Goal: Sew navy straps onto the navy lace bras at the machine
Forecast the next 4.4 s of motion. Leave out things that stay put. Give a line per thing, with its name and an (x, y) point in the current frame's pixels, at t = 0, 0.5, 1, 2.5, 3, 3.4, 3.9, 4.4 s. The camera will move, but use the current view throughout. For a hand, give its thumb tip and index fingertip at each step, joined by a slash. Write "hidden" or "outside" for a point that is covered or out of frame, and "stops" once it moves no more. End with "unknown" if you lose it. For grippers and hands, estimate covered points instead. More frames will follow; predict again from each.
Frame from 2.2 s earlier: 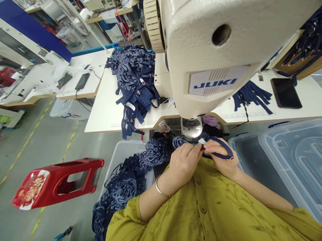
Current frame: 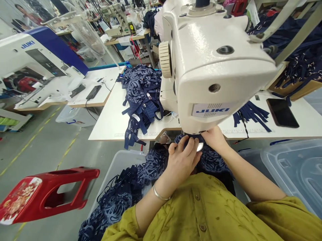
navy lace bra: (207, 158) (206, 157) (207, 156) (200, 169) (161, 162) (140, 172) (104, 188) (112, 215)
navy strap with slider: (198, 137) (198, 137) (198, 136) (281, 219) hidden hidden hidden hidden
bunch of navy lace bras: (153, 165) (153, 165) (153, 165) (153, 165) (153, 168) (132, 180) (98, 200) (108, 223)
left hand: (199, 152)/(198, 140) (199, 151)/(198, 139) (198, 151)/(197, 138) (182, 151)/(182, 146) (152, 176)/(148, 172) unknown
right hand: (198, 127)/(196, 127) (197, 126)/(195, 124) (197, 126)/(192, 122) outside/(283, 227) (200, 153)/(201, 152) (204, 155)/(203, 154) (199, 151)/(198, 150) unknown

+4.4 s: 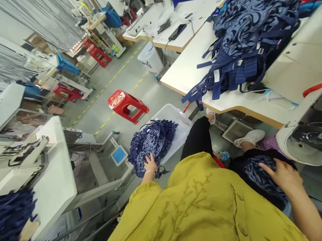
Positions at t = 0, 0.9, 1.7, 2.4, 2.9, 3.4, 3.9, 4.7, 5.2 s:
bunch of navy lace bras: (152, 142) (163, 134) stops
navy lace bra: (262, 174) (275, 173) (310, 183) outside outside outside (320, 173) (318, 178) outside
left hand: (159, 161)/(156, 159) (257, 166)/(254, 177) (298, 175)/(286, 172) (315, 169)/outside (286, 156)/(318, 151) (288, 156)/(318, 147) (288, 156)/(316, 146) (291, 156)/(314, 146) (251, 127)/(255, 129)

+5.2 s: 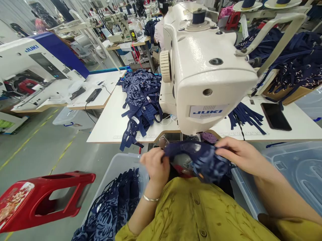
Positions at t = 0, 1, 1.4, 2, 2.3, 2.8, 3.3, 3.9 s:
navy lace bra: (201, 161) (203, 163) (203, 162) (210, 163) (210, 164) (207, 164) (209, 157) (205, 155)
navy strap with slider: hidden hidden hidden hidden hidden (229, 117) (212, 131) (202, 135)
left hand: (163, 152)/(164, 152) (188, 158)/(193, 142) (186, 156)/(193, 142) (181, 153)/(194, 140) (182, 154)/(195, 141) (185, 163)/(193, 151) (200, 151)/(201, 146) (194, 157)/(201, 149)
right hand: (218, 150)/(215, 152) (199, 133)/(199, 132) (199, 132)/(200, 133) (226, 121)/(224, 123) (229, 111)/(226, 114) (229, 114)/(232, 117) (210, 131)/(208, 130) (199, 135)/(201, 134)

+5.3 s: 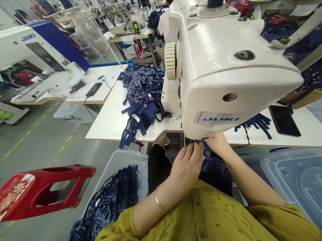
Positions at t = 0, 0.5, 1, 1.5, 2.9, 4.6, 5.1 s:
navy lace bra: (211, 162) (213, 164) (213, 164) (213, 164) (216, 166) (213, 174) (200, 182)
navy strap with slider: (200, 140) (201, 141) (200, 141) (199, 141) (204, 141) (289, 145) (201, 169)
left hand: (203, 157)/(202, 145) (204, 155)/(202, 144) (204, 156)/(200, 143) (204, 157)/(200, 144) (204, 154)/(200, 143) (146, 157)/(150, 157) (199, 176)/(197, 165)

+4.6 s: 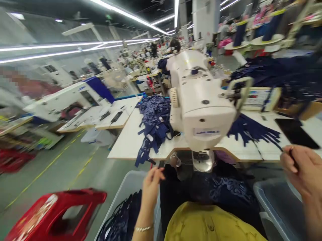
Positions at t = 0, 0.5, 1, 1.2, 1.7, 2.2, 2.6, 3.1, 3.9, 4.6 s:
navy lace bra: (226, 189) (213, 198) (217, 198) (217, 198) (213, 188) (215, 191) (213, 190) (220, 196) (217, 189) (215, 188)
navy strap with slider: (292, 154) (212, 181) (211, 178) (209, 181) (211, 182) (216, 184) (214, 178) (221, 171) (228, 171) (219, 165)
left hand: (162, 169)/(164, 171) (210, 188)/(208, 178) (208, 187)/(208, 179) (207, 187)/(208, 182) (207, 185)/(212, 187) (215, 193)/(217, 192) (210, 183)/(206, 183) (216, 180)/(212, 179) (212, 177)/(210, 178) (212, 176)/(206, 177)

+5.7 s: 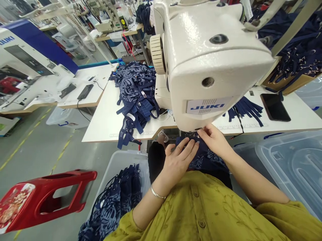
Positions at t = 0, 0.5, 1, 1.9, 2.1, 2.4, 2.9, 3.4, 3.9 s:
navy lace bra: (204, 157) (208, 158) (205, 166) (204, 167) (204, 167) (203, 161) (204, 157) (207, 155) (207, 155)
navy strap with slider: (198, 133) (199, 133) (211, 144) (218, 152) (217, 150) (202, 134) (196, 134) stops
left hand: (187, 153)/(199, 144) (196, 153)/(200, 144) (197, 152)/(195, 152) (197, 153)/(198, 151) (200, 155)/(199, 151) (195, 155)/(194, 145) (190, 153)/(198, 145) (195, 148)/(195, 136) (195, 147)/(195, 135)
right hand: (198, 129)/(201, 133) (197, 134)/(200, 136) (202, 152)/(201, 153) (204, 154)/(203, 158) (203, 154)/(203, 157) (197, 143)/(196, 142) (197, 130)/(199, 133) (194, 124)/(192, 125) (193, 124)/(190, 122)

